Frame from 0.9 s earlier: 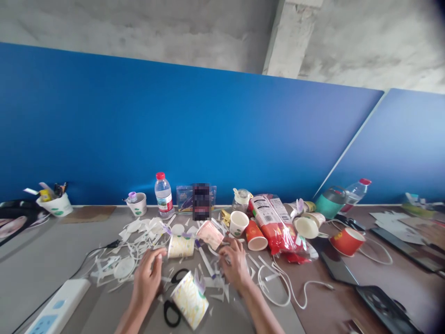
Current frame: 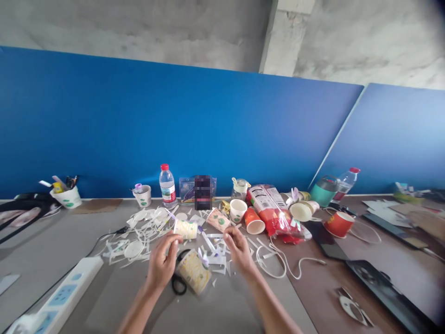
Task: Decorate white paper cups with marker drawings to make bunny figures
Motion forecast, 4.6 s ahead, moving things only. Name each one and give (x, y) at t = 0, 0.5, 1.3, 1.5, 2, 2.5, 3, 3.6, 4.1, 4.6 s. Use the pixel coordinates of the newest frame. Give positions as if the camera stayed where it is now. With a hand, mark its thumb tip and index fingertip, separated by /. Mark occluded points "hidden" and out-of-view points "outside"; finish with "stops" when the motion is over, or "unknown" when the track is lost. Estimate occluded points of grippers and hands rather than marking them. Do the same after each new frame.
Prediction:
narrow white strip of double-sided tape: (214, 235) (205, 239) (205, 246) (209, 243) (198, 241) (198, 250) (187, 244) (202, 252) stops
left hand: (176, 240)/(182, 241) (183, 241)/(188, 229) (197, 257)/(197, 266) (195, 255)/(203, 259) (188, 253)/(195, 244) (187, 249)/(197, 247) (193, 250)/(194, 251) (194, 255)/(199, 237) (196, 256)/(202, 240) (193, 253)/(194, 255)

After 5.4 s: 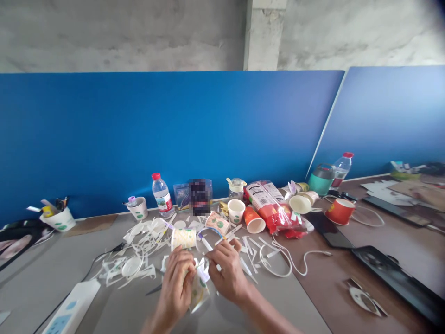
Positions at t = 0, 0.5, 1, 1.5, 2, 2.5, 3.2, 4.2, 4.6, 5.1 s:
narrow white strip of double-sided tape: (201, 263) (202, 263) (194, 255) (186, 248) (194, 254) (197, 258) (210, 231) (207, 231) hidden hidden
left hand: (192, 267)/(196, 273) (192, 271)/(196, 280) (178, 263)/(180, 270) (172, 255)/(177, 259) (177, 260)/(184, 274) (180, 260)/(187, 259) (173, 242)/(170, 236) (172, 245)/(171, 239) (175, 245)/(174, 247) (170, 247)/(173, 246)
right hand: (212, 256)/(206, 265) (214, 257)/(206, 265) (233, 233)/(227, 239) (218, 247)/(212, 243) (202, 262)/(198, 259) (207, 256)/(206, 265) (214, 244)/(210, 243) (212, 261)/(204, 234) (214, 251)/(209, 244) (209, 257)/(215, 224)

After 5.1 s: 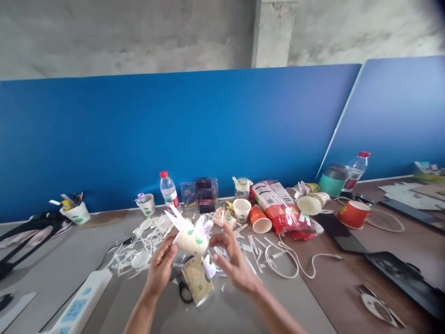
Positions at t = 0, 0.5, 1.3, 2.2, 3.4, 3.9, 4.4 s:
white paper cup with two purple bunny cutouts: (192, 241) (193, 244) (186, 247) (172, 237) (178, 237) (182, 239) (186, 240)
narrow white strip of double-sided tape: hidden hidden (222, 225) (216, 236) hidden (200, 265) hidden
left hand: (176, 242)/(179, 241) (178, 249)/(178, 233) (187, 261)/(196, 232) (183, 248)/(190, 233) (192, 260)/(197, 236) (198, 262)/(200, 237) (202, 262)/(199, 239)
right hand: (214, 253)/(219, 221) (208, 263)/(220, 223) (210, 264)/(223, 227) (214, 262)/(218, 266) unknown

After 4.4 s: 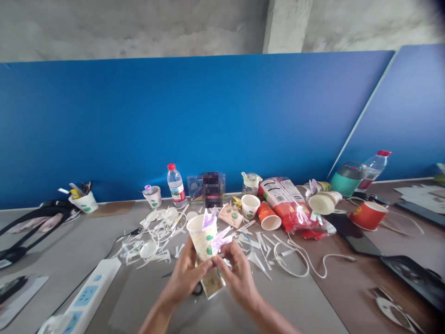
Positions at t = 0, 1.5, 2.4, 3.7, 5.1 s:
left hand: (212, 257)/(207, 234) (207, 259)/(205, 235) (206, 252)/(204, 237) (210, 251)/(201, 234) (208, 249)/(197, 234)
right hand: (214, 254)/(220, 260) (220, 244)/(223, 251) (220, 251)/(213, 255) (221, 251)/(216, 252) (222, 248)/(217, 251)

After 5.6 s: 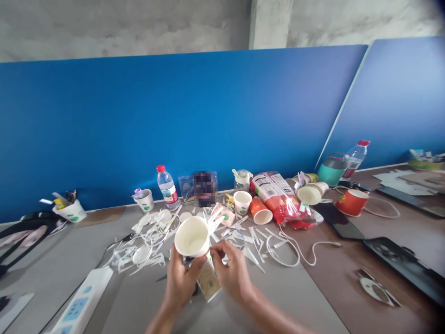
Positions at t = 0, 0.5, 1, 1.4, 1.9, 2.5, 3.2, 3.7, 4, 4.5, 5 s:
white paper cup with two purple bunny cutouts: (193, 238) (194, 237) (194, 234) (187, 232) (192, 234) (194, 234) (194, 234) (195, 235) (196, 236) (193, 234) (183, 232)
left hand: (202, 250)/(191, 238) (203, 251)/(194, 237) (201, 250)/(197, 235) (198, 244)/(189, 229) (201, 247)/(193, 231) (203, 249)/(192, 237) (202, 247)/(193, 236) (204, 250)/(192, 239) (204, 251)/(194, 238) (197, 247)/(195, 233) (188, 242)/(185, 222)
right hand: (214, 250)/(209, 258) (214, 254)/(214, 259) (212, 252)/(214, 256) (209, 261)/(194, 260) (215, 249)/(209, 256) (217, 250)/(211, 258) (214, 251)/(215, 260) (217, 250)/(213, 261) (215, 251)/(215, 255) (217, 246)/(217, 248) (231, 234)/(229, 238)

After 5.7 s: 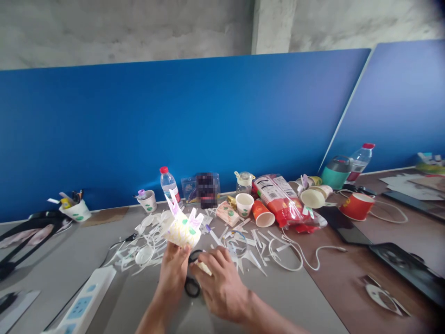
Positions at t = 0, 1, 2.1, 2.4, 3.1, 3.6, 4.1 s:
white paper cup with two purple bunny cutouts: (182, 231) (174, 228) (190, 234) (185, 232) (179, 233) (179, 235) (179, 236)
white paper cup with one purple bunny cutout: (205, 270) (209, 255) (211, 254) (211, 252) (210, 246) stops
left hand: (189, 241)/(185, 229) (174, 239)/(178, 227) (191, 246)/(195, 232) (187, 239)/(191, 225) (178, 243)/(180, 223) (186, 247)/(183, 222) (184, 249)/(189, 223)
right hand: (201, 275)/(188, 265) (213, 271)/(208, 233) (216, 261)/(211, 231) unknown

